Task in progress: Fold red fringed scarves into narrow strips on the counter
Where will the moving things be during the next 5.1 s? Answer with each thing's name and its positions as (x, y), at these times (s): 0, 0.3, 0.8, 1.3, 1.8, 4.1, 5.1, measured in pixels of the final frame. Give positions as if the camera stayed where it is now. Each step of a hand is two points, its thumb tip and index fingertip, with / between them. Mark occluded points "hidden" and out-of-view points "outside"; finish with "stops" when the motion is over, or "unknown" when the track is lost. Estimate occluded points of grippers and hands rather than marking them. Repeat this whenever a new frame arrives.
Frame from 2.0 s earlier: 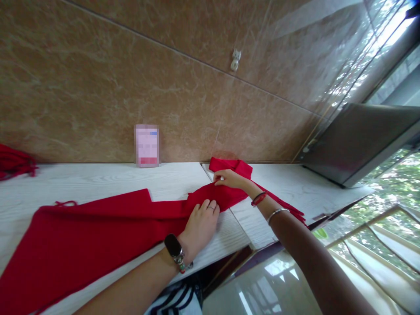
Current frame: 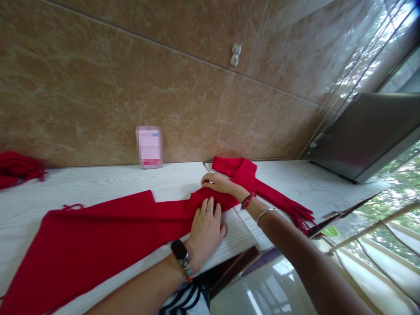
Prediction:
red fringed scarf: (150, 222) (151, 222) (148, 221) (146, 219) (130, 225) (149, 225) (139, 227)
left hand: (222, 223)/(218, 204) (223, 223)/(219, 204) (222, 206)/(217, 190) (213, 213)/(217, 198) (202, 209)/(203, 194) outside outside
right hand: (203, 184)/(202, 186) (217, 187)/(210, 181) (222, 183)/(215, 174) (251, 178)/(247, 173) (235, 184)/(233, 183) (138, 250)/(129, 229) (165, 226)/(155, 214)

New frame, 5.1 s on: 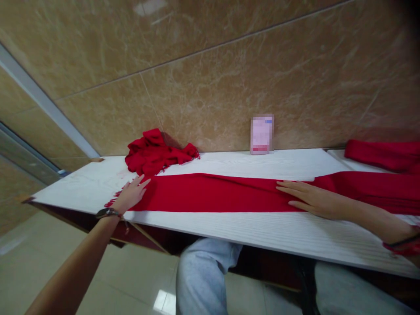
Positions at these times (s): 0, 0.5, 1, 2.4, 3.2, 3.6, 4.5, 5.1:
red fringed scarf: (262, 194) (246, 193) (242, 191) (248, 195) (247, 189) (245, 191) (249, 194) (247, 195)
left hand: (147, 188)/(151, 181) (185, 187)/(188, 179) unknown

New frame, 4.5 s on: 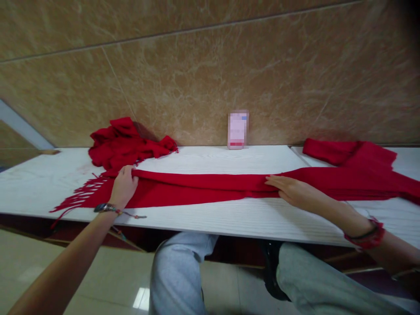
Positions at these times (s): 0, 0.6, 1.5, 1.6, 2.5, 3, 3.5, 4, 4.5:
red fringed scarf: (223, 187) (222, 188) (218, 189) (218, 190) (218, 189) (218, 191) (217, 190) stops
left hand: (135, 176)/(136, 169) (126, 184)/(130, 173) (101, 200)/(107, 193) (102, 195)/(108, 184) (100, 194)/(109, 182) (147, 186)/(147, 175) (172, 199)/(180, 192) (150, 198)/(168, 191) (147, 202)/(163, 195)
right hand: (278, 189)/(263, 182) (254, 190)/(243, 183) (236, 193)/(219, 191) (236, 191)/(219, 187) (235, 195)/(219, 194) (236, 198)/(219, 198) stops

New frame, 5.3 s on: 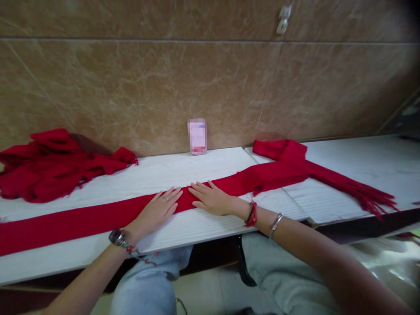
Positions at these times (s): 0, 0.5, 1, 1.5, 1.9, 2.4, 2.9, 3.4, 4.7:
red fringed scarf: (184, 199) (191, 195) (196, 192) (197, 193) (198, 191) (203, 193) (202, 192) (189, 196) (173, 204)
left hand: (175, 203)/(181, 192) (184, 196)/(190, 191) (223, 197)/(225, 195) (219, 197)/(227, 195) (225, 202)/(235, 196) (217, 195)/(222, 185) (219, 195)/(223, 185) (215, 191)/(213, 180) (105, 222)/(113, 207)
right hand: (194, 204)/(189, 189) (252, 182)/(245, 175) (242, 191)/(233, 190) (245, 191)/(236, 189) (241, 199)/(232, 189) (239, 182)/(233, 173) unknown

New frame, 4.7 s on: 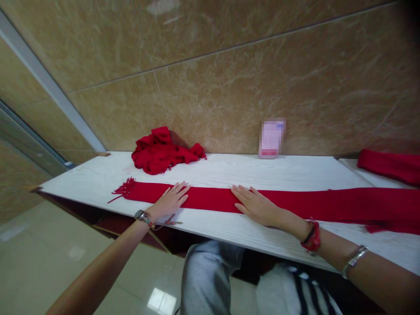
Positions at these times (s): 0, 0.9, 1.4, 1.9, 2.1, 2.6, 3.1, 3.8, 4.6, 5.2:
red fringed scarf: (240, 200) (236, 201) (238, 202) (238, 201) (238, 201) (239, 201) (236, 199) (248, 198) (257, 195) (265, 197)
left hand: (186, 197)/(190, 187) (141, 188)/(146, 183) (133, 201)/(149, 194) (134, 191)/(146, 186) (133, 184)/(144, 179) (130, 194)/(143, 188) (173, 195)/(177, 186) (167, 191)/(170, 183) (220, 194)/(225, 187) (243, 188)/(246, 180)
right hand: (237, 206)/(231, 192) (210, 209)/(205, 196) (213, 211)/(200, 203) (216, 204)/(203, 200) (216, 201)/(202, 198) (215, 208)/(199, 206) (202, 210)/(197, 198) (244, 205)/(239, 191) (334, 205)/(321, 190) (373, 189)/(361, 175)

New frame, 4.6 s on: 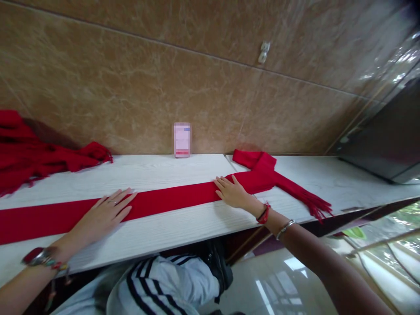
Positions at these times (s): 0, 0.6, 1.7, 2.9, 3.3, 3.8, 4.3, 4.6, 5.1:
left hand: (126, 209)/(135, 198) (152, 195)/(158, 185) (172, 191)/(174, 186) (173, 189)/(175, 188) (172, 190)/(173, 190) (180, 189)/(179, 190) (176, 189)/(180, 189) (169, 191)/(173, 189) (162, 194)/(165, 192)
right hand: (217, 192)/(212, 183) (233, 177)/(229, 169) (196, 204)/(189, 199) (195, 204)/(189, 203) (194, 201)/(192, 201) (187, 201)/(188, 204) (181, 201)/(181, 204) (170, 203)/(172, 208) (162, 206)/(163, 209)

